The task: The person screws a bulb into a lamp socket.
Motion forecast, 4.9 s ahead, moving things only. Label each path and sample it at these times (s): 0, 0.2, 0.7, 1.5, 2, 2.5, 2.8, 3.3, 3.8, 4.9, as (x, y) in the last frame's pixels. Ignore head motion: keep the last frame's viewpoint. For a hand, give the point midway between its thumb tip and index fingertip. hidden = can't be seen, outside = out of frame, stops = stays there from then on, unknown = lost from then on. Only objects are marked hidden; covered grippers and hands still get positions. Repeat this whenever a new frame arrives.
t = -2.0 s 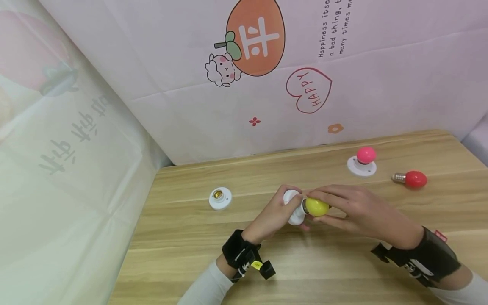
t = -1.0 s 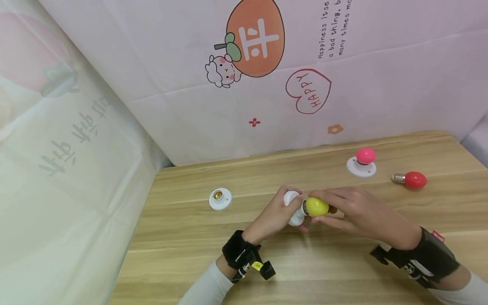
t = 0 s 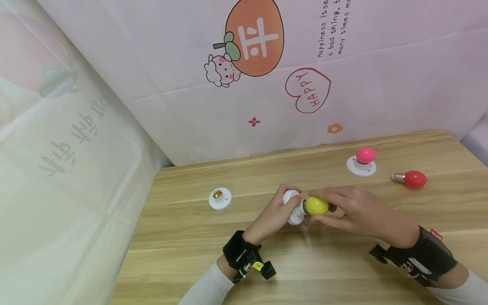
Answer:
yellow bulb: (316, 206) (316, 206) (316, 204) (318, 196) (324, 185) (329, 173) (332, 169) (335, 164) (336, 160) (332, 158)
white lamp socket: (294, 208) (295, 208) (295, 207) (303, 201) (311, 193) (318, 182) (322, 177) (328, 173) (330, 169) (330, 169)
right hand: (317, 210) (316, 211) (316, 209) (318, 199) (324, 187) (330, 176) (332, 171) (335, 165) (336, 162) (333, 159)

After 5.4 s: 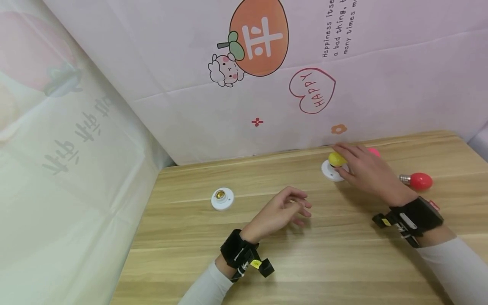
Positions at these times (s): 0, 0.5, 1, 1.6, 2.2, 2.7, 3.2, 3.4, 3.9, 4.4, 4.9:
left hand: (310, 200) (295, 199) (272, 197) (247, 189) (231, 186) (229, 190) (232, 196) stops
right hand: (339, 159) (347, 165) (356, 174) (380, 186) (400, 183) (408, 182) stops

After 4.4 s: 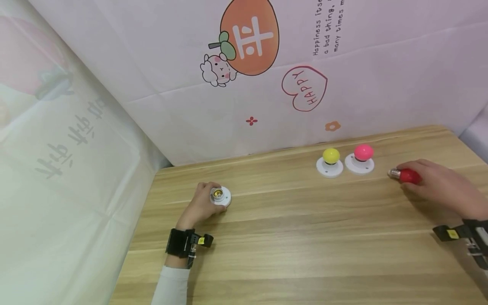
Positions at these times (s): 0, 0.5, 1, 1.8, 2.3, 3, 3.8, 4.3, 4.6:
white lamp socket: (220, 197) (223, 196) (220, 192) (228, 193) (233, 191) (246, 191) (261, 191) (269, 190) (273, 189)
red bulb: (407, 176) (406, 176) (403, 178) (393, 179) (381, 179) (360, 177) (338, 179) (326, 183) (320, 184)
left hand: (228, 198) (230, 196) (228, 192) (235, 191) (242, 188) (255, 189) (273, 188) (282, 188) (286, 187)
right hand: (405, 177) (403, 178) (400, 178) (391, 182) (380, 182) (362, 180) (339, 182) (326, 187) (320, 188)

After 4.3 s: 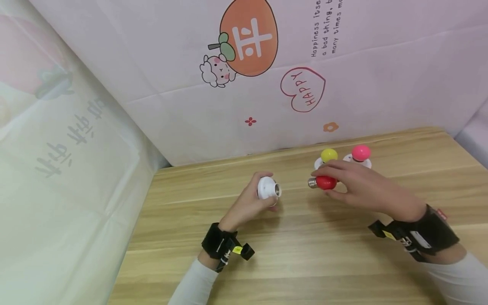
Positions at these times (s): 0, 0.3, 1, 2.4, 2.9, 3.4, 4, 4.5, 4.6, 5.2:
white lamp socket: (268, 189) (272, 188) (278, 192) stops
red bulb: (324, 182) (318, 184) (309, 189) (303, 195) stops
left hand: (280, 188) (285, 187) (291, 191) stops
right hand: (324, 186) (318, 188) (311, 192) (304, 198) stops

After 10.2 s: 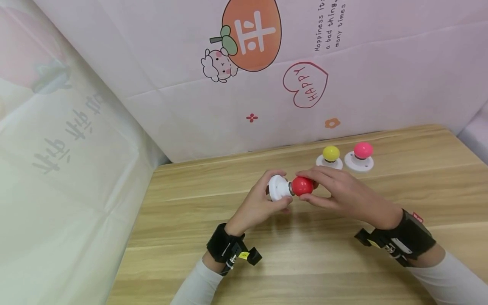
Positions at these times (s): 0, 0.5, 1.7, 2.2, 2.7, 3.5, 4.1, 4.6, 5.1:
right hand: (304, 190) (306, 191) (309, 190) (306, 200) (304, 201) (304, 198) (302, 195) stops

